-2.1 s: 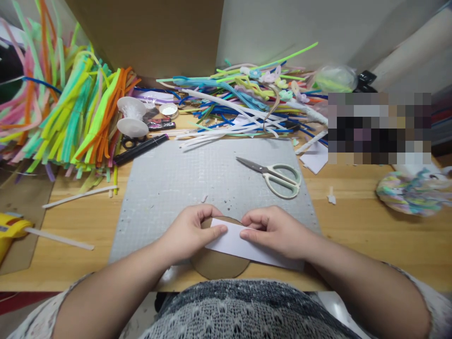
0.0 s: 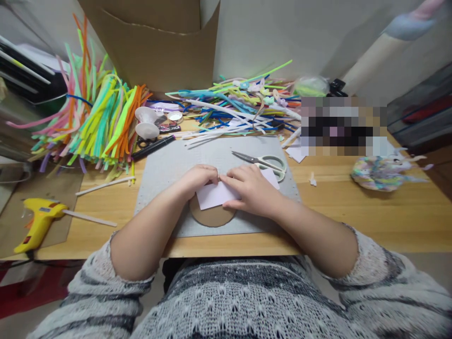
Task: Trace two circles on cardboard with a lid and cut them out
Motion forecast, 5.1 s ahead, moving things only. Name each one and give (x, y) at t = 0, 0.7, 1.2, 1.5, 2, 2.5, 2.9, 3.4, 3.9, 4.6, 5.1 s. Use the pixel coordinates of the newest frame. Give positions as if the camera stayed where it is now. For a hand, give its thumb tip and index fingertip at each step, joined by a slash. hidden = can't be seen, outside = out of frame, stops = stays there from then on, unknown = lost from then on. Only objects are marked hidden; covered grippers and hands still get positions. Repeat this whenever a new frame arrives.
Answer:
long white paper strip: (237, 188) (242, 178) (217, 144) (215, 129) (209, 132) (231, 155) (232, 157) (231, 161) (235, 169) stops
white-handled scissors: (261, 162) (261, 162) (258, 163) (253, 165) (232, 187) (231, 190) (232, 191) (231, 193) (234, 187) (261, 153) (255, 156)
left hand: (216, 182)/(214, 182) (208, 164)/(207, 161) (199, 161)/(195, 169) (193, 157)/(193, 164) (184, 154)/(187, 159) (204, 164)/(201, 172) (207, 167)/(204, 174) (209, 168)/(205, 174) (218, 175)/(219, 178) (214, 171)/(214, 168) (234, 182)/(225, 168)
right hand: (224, 205)/(219, 179) (227, 196)/(230, 172) (266, 167)/(268, 164) (255, 170)/(258, 169) (239, 200)/(231, 199) (237, 205)/(230, 201) (233, 200)/(231, 201) (223, 204)/(234, 205) (225, 192)/(233, 197) (254, 161)/(260, 159) (254, 161)/(256, 160)

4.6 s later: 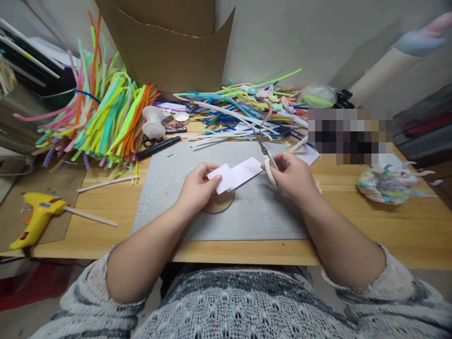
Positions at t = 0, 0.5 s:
left hand: (221, 175)/(220, 172) (240, 187)/(230, 172)

